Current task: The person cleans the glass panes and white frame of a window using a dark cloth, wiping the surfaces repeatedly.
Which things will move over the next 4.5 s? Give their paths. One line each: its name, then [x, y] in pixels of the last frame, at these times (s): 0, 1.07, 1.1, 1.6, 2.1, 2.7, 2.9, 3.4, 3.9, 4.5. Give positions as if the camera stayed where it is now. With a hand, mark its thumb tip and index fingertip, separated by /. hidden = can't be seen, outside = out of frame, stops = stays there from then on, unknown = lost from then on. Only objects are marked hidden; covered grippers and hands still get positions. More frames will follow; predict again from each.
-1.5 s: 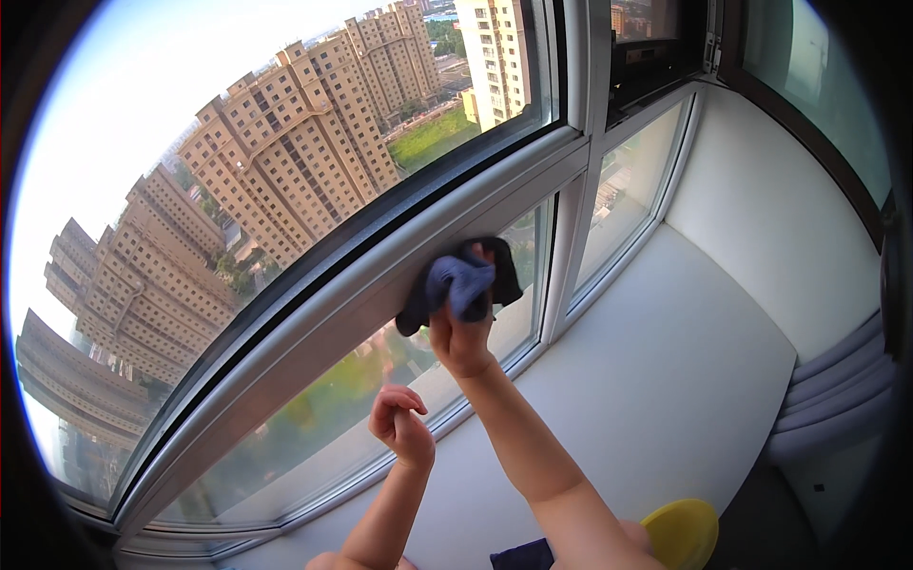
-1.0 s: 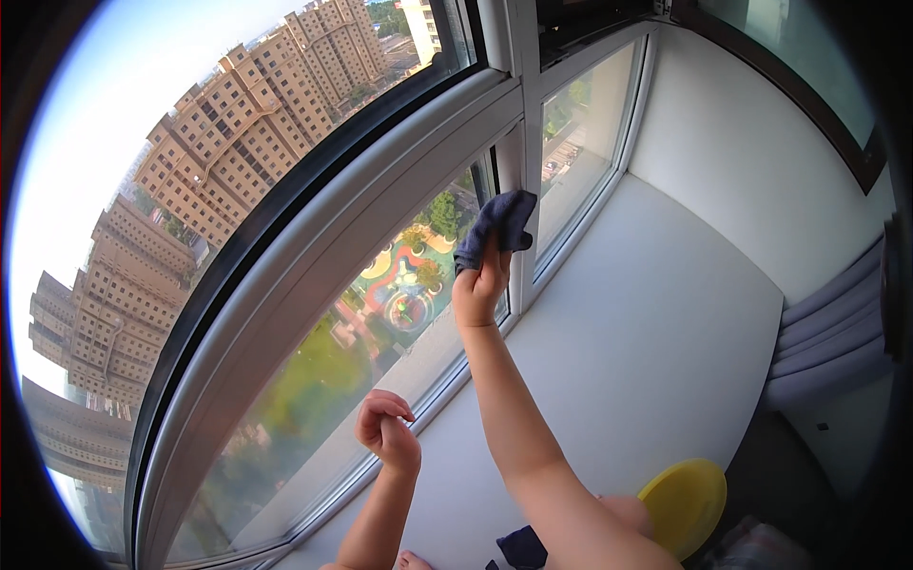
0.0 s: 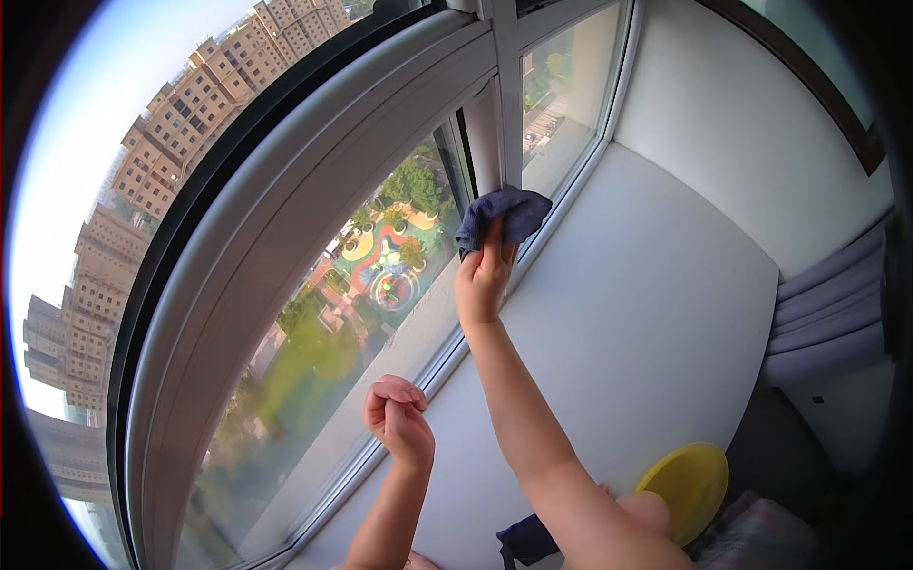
dark blue cleaning cloth: [504, 218] [458, 286] [457, 283] [516, 244] [508, 267] [500, 151] [513, 112] [523, 102] [533, 104] [584, 67]
left hand: [396, 392]/[401, 401] [394, 396]/[397, 406] [398, 397]/[401, 407] [412, 399]/[416, 407] [449, 365]/[458, 368] [486, 306]/[502, 299] [488, 253]/[501, 245] [526, 226]/[545, 223] [544, 222]/[547, 217] [552, 189]/[561, 174]
right hand: [476, 248]/[491, 214] [434, 311]/[452, 283] [437, 308]/[455, 279] [511, 246]/[519, 227] [508, 251]/[511, 245] [492, 174]/[481, 142] [494, 127]/[502, 98] [505, 119]/[519, 92] [502, 123]/[509, 97] [566, 74]/[570, 65]

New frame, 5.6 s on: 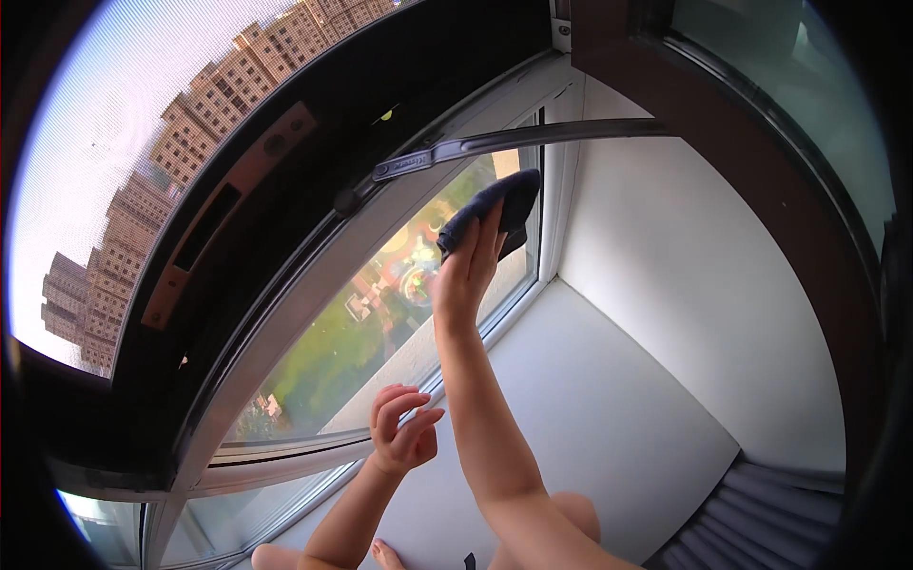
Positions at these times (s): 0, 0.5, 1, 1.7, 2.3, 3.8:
dark blue cleaning cloth: [494, 209] [516, 190] [535, 224] [516, 294] [509, 318] [449, 392]
left hand: [418, 411]/[437, 410] [438, 404]/[455, 401] [431, 404]/[446, 402] [381, 439]/[389, 442] [394, 421]/[401, 420] [345, 488]/[352, 494]
right hand: [475, 223]/[496, 195] [497, 200]/[519, 171] [519, 234]/[537, 209] [514, 285]/[517, 282] [489, 322]/[502, 310] [425, 392]/[439, 382]

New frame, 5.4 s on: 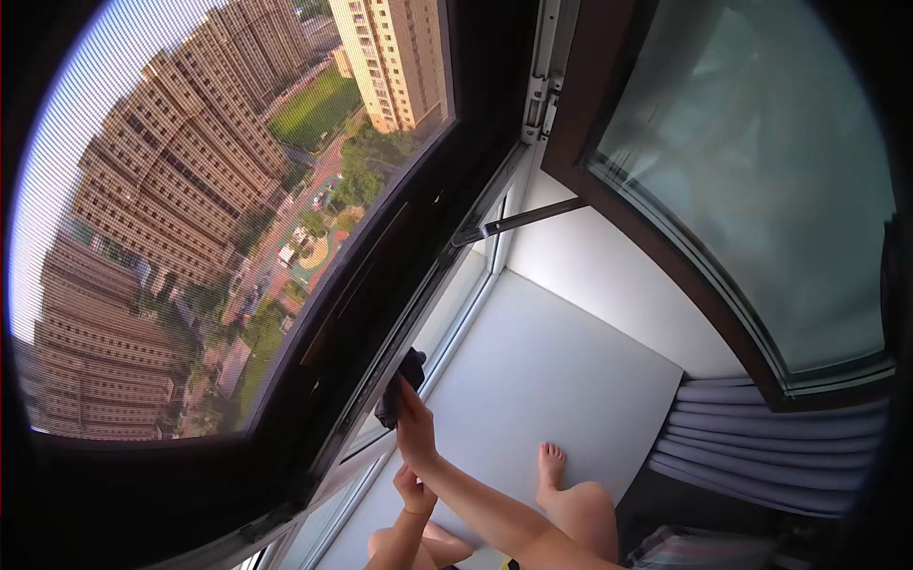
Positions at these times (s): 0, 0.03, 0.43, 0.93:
dark blue cleaning cloth: [401, 386] [402, 388] [494, 419] [705, 326]
left hand: [427, 467]/[428, 469] [425, 466]/[427, 468] [429, 434]/[465, 419] [647, 266]/[669, 246]
right hand: [399, 393]/[402, 368] [404, 397]/[404, 372] [553, 399]/[492, 388] [778, 325]/[763, 310]

